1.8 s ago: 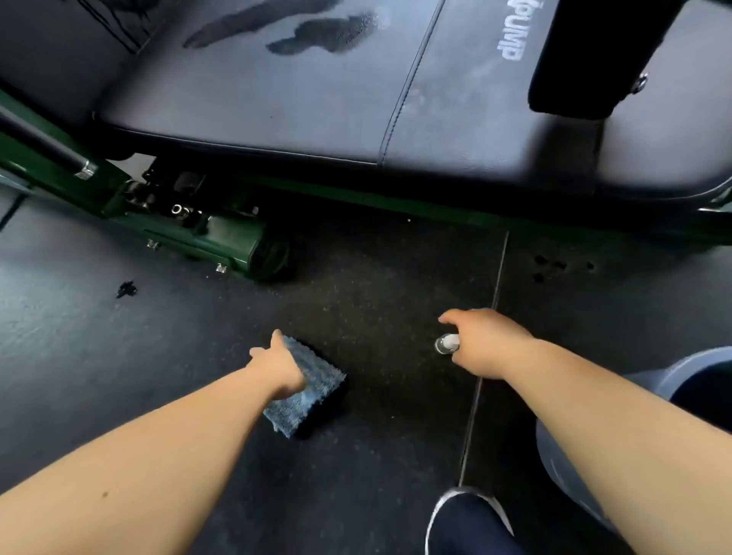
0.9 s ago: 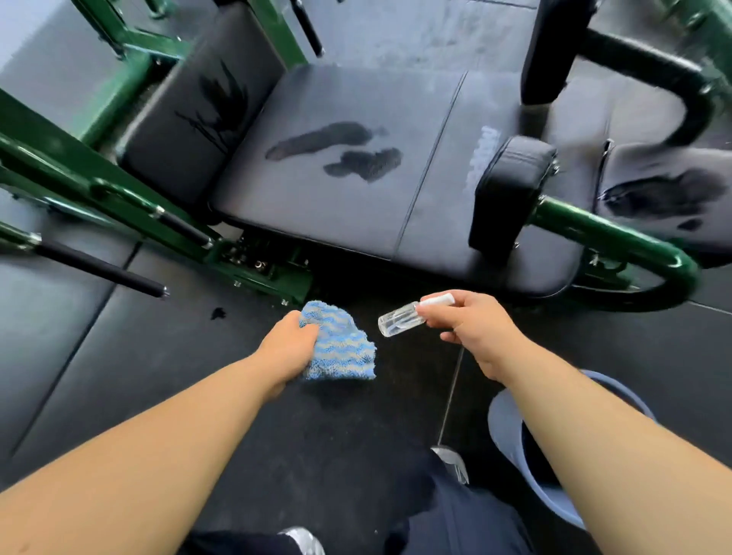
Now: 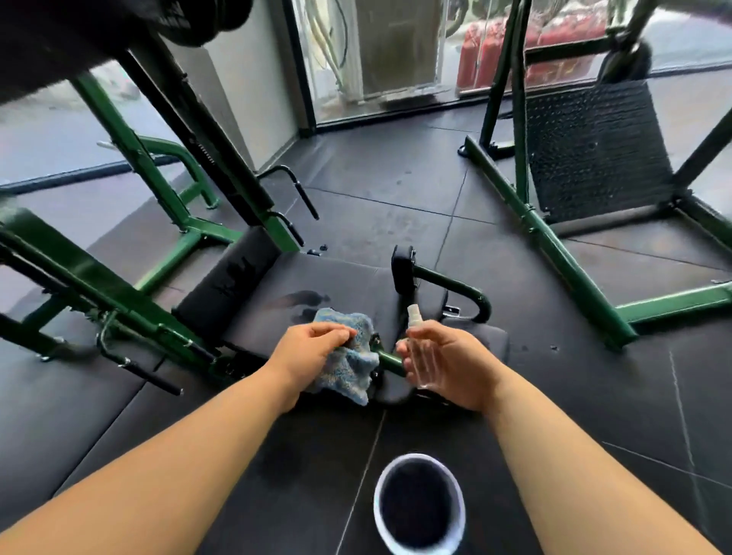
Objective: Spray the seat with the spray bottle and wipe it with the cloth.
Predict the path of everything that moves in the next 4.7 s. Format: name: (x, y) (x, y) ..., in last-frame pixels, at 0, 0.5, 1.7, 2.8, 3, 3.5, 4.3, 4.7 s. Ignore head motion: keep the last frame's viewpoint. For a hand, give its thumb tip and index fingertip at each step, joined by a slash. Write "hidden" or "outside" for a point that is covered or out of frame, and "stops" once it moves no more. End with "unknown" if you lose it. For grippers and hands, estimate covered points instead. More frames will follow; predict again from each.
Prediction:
blue striped cloth: (345, 355) (462, 348) (461, 337) (442, 350) (438, 351) (442, 350) (461, 344) (482, 329)
small clear spray bottle: (421, 349) (561, 313) (495, 301) (464, 337) (460, 335) (464, 316) (492, 324) (501, 323)
left hand: (345, 334)/(354, 333) (461, 352)/(451, 336) (466, 346)/(457, 335) (431, 356)/(424, 346) (429, 359)/(417, 346) (432, 360)/(421, 345) (446, 351)/(439, 334) (476, 333)/(471, 324)
right hand: (404, 333)/(404, 340) (535, 299)/(532, 317) (498, 313)/(475, 302) (463, 341)/(450, 339) (460, 337)/(448, 337) (464, 318)/(453, 315) (490, 325)/(479, 325) (499, 327)/(493, 323)

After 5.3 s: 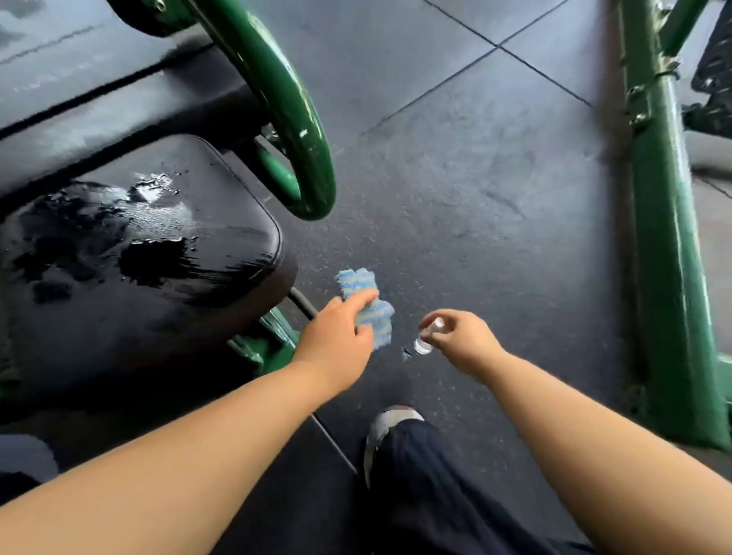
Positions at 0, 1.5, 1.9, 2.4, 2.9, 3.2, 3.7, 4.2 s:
blue striped cloth: (366, 307) (167, 221) (130, 271) (117, 172) (127, 189) (160, 294) (124, 308) (102, 205)
small clear spray bottle: (428, 338) (416, 356) stops
left hand: (359, 321)/(377, 287) (12, 223)/(1, 203) outside outside outside outside outside (31, 171)/(4, 128)
right hand: (422, 335)/(418, 331) (188, 205)/(129, 188) (143, 289)/(79, 259) (149, 178)/(107, 151) (166, 195)/(112, 170) (167, 271)/(117, 263) (111, 323)/(79, 305) (103, 143)/(58, 97)

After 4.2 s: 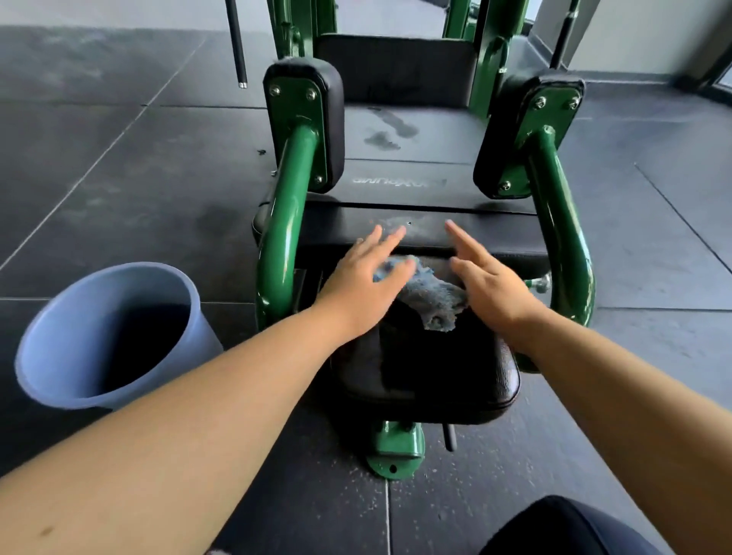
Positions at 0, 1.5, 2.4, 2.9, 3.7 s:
blue striped cloth: (421, 292) (390, 290) (399, 385) (416, 397) (431, 336)
left hand: (410, 261)/(408, 230) (394, 278)/(400, 263) (401, 401)/(421, 372) (400, 414)/(428, 369) (436, 335)/(444, 293)
right hand: (447, 262)/(441, 227) (468, 283)/(458, 261) (485, 287)/(467, 271) (536, 277)/(478, 281) (496, 286)/(472, 285)

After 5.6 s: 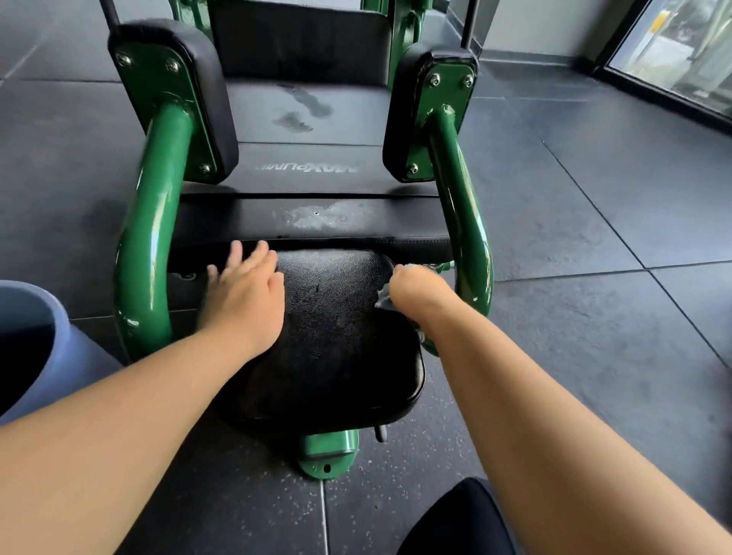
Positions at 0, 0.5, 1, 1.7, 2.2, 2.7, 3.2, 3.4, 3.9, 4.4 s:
blue striped cloth: (389, 295) (409, 305) (408, 303) (418, 322) (438, 392) (425, 458) (284, 463) (358, 436) (289, 454) (221, 451)
left hand: (276, 269)/(272, 251) (275, 271)/(283, 254) (275, 268)/(286, 263) (318, 318)/(335, 289) (310, 320)/(327, 298) (304, 320)/(324, 303) (248, 372)/(283, 362) (230, 378)/(266, 360) (203, 397)/(237, 385) (207, 440)/(208, 418)
right hand: (392, 285)/(402, 293) (411, 299)/(402, 316) (417, 313)/(412, 313) (416, 330)/(402, 312) (439, 390)/(446, 350) (432, 452)/(458, 434) (317, 458)/(318, 450) (356, 439)/(363, 440) (303, 455)/(305, 456) (339, 483)/(320, 434)

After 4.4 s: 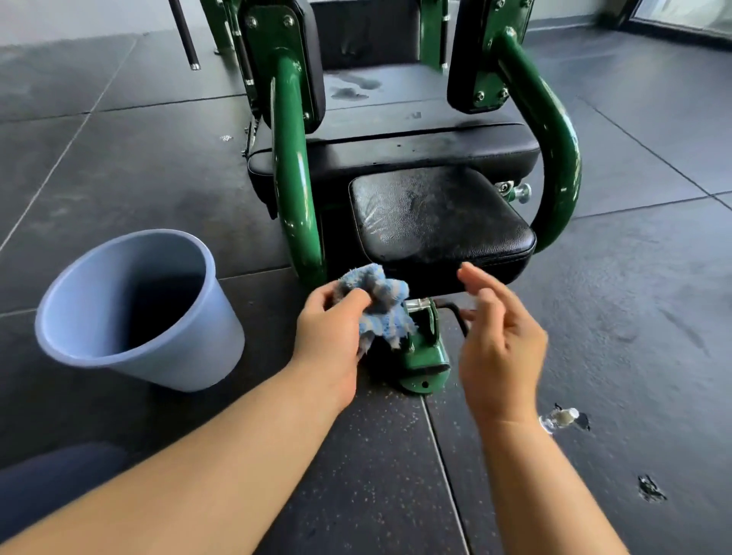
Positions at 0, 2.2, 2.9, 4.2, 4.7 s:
blue striped cloth: (375, 303) hidden (410, 184) (513, 196) (529, 235)
left hand: (363, 294)/(361, 277) (352, 208)/(345, 208) (409, 198)/(414, 186) (516, 198)/(524, 192) (535, 243)/(576, 226)
right hand: (494, 284)/(468, 258) (451, 180)/(446, 172) (494, 201)/(492, 183) (589, 221)/(505, 211) (632, 202)/(580, 189)

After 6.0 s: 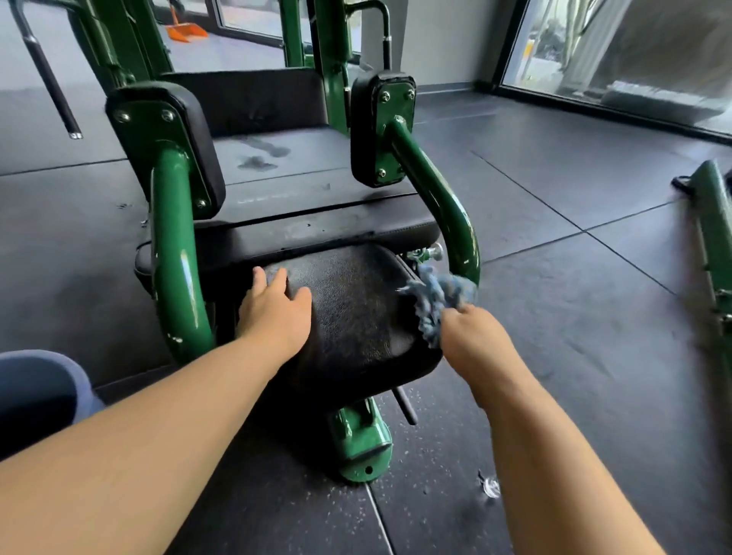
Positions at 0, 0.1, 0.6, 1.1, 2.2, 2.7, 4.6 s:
blue striped cloth: (437, 300) (403, 274) (377, 251) (440, 346) (442, 385) (454, 377) (252, 346)
left hand: (302, 284)/(282, 264) (302, 281)/(281, 263) (298, 280)/(279, 261) (295, 284)/(282, 265) (294, 295)/(282, 272) (291, 299)/(282, 286) (271, 342)/(282, 329)
right hand: (443, 315)/(437, 336) (428, 275)/(420, 281) (376, 238)/(369, 255) (456, 330)/(439, 350) (430, 387)/(433, 370) (444, 405)/(454, 359) (357, 295)/(350, 281)

